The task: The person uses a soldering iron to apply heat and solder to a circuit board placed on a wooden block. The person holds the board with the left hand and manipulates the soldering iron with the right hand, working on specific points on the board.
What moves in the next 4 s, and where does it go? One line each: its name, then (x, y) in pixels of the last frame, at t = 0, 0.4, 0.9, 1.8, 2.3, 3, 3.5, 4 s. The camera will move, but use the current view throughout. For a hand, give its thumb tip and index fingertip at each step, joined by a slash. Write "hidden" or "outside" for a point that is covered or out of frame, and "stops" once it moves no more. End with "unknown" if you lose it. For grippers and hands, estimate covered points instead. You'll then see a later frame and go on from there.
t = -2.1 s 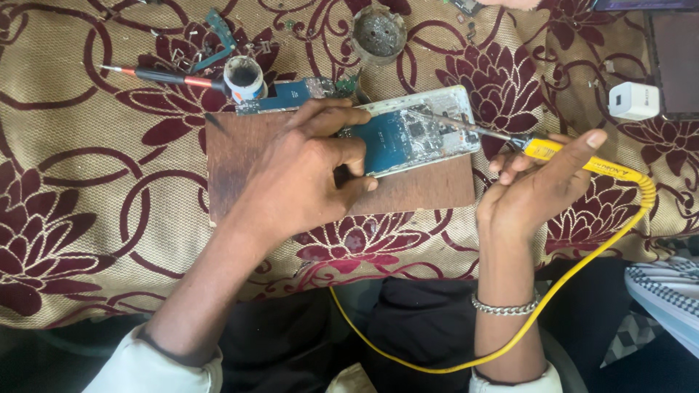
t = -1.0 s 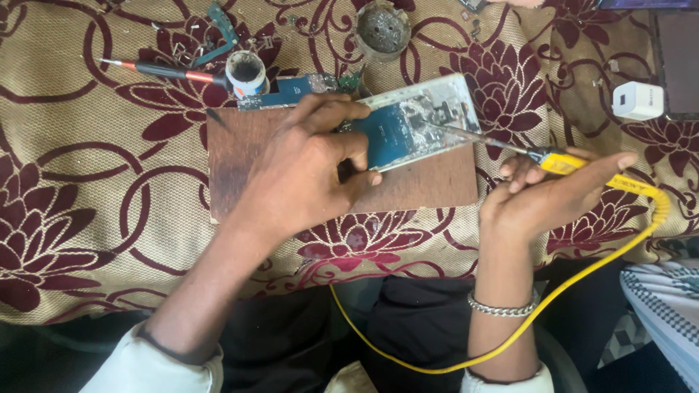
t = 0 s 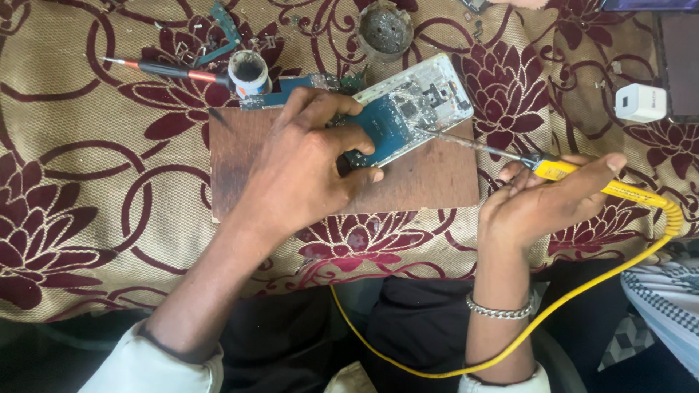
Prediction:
yellow soldering iron: (550, 170) (552, 171) (553, 170) (543, 151) (541, 146) (555, 161) (553, 170) (551, 166)
left hand: (373, 181)/(365, 153) (374, 181)/(365, 154) (374, 181)/(371, 158) (375, 184)/(374, 162) (374, 184)/(371, 167) (375, 184)/(371, 165) stops
right hand: (631, 169)/(573, 168) (632, 169)/(573, 169) (625, 162)/(577, 163) (611, 145)/(563, 147) (606, 139)/(556, 142) (626, 155)/(570, 151) (639, 165)/(578, 165) (624, 157)/(576, 161)

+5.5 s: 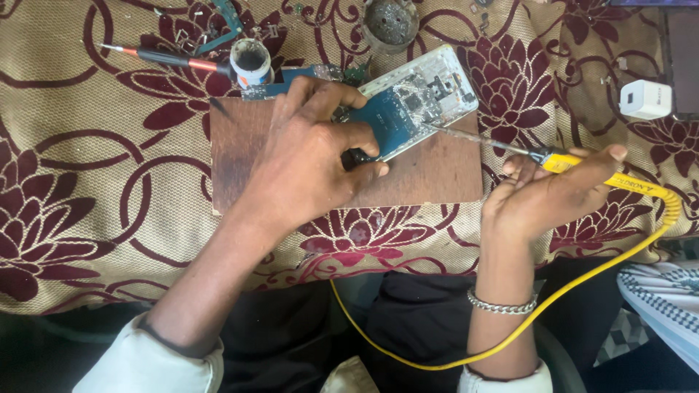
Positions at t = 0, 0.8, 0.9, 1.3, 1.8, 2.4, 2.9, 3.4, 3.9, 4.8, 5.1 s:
yellow soldering iron: (558, 164) (553, 157) (558, 157) (559, 166) (560, 165) (557, 162) (558, 159) (552, 157) (550, 155) (550, 144) (549, 144)
right hand: (631, 159)/(580, 158) (615, 145)/(572, 151) (623, 144)/(576, 153) (627, 158)/(581, 162) (627, 159)/(588, 160) (628, 152)/(580, 172) (619, 150)/(579, 161) (604, 147)/(578, 151) (602, 142)/(571, 151) (616, 136)/(563, 139) (617, 135)/(563, 141)

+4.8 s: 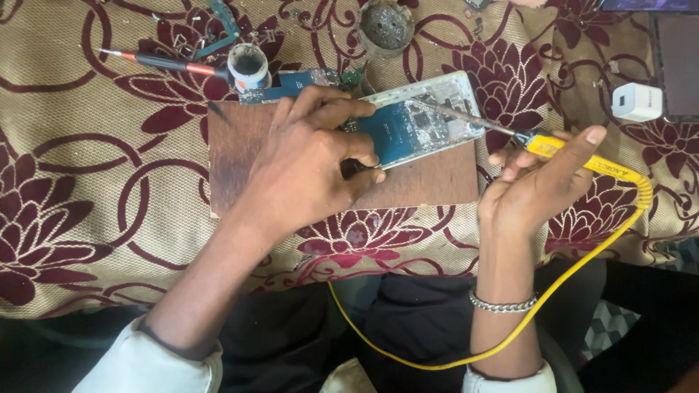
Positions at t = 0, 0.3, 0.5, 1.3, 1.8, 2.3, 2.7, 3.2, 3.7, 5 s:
yellow soldering iron: (543, 146) (541, 147) (542, 147) (552, 165) (542, 172) (542, 166) (541, 159) (550, 151) (540, 142) (553, 163)
white phone frame with blue circuit board: (402, 124) (401, 124) (401, 124) (396, 116) (393, 113) (394, 112) (394, 112) (397, 114) stops
right hand: (606, 138)/(555, 141) (607, 137)/(555, 143) (607, 137)/(555, 144) (628, 162)/(571, 164) (616, 171)/(573, 172) (607, 160)/(573, 159) (599, 150)/(555, 157) (621, 146)/(567, 144) (606, 140)/(555, 135) (629, 161)/(570, 163)

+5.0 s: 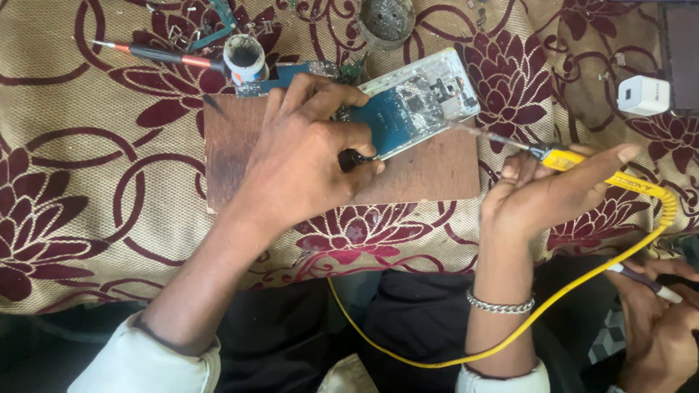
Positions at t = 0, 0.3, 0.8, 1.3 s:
white phone frame with blue circuit board: (399, 111) (393, 108) (387, 116) (387, 119)
left hand: (370, 173)/(366, 154) (351, 169)/(359, 148) (340, 167)/(356, 140) (335, 165)/(355, 140)
right hand: (637, 159)/(576, 160) (639, 158)/(576, 164) (634, 156)/(577, 156) (623, 151)/(577, 157)

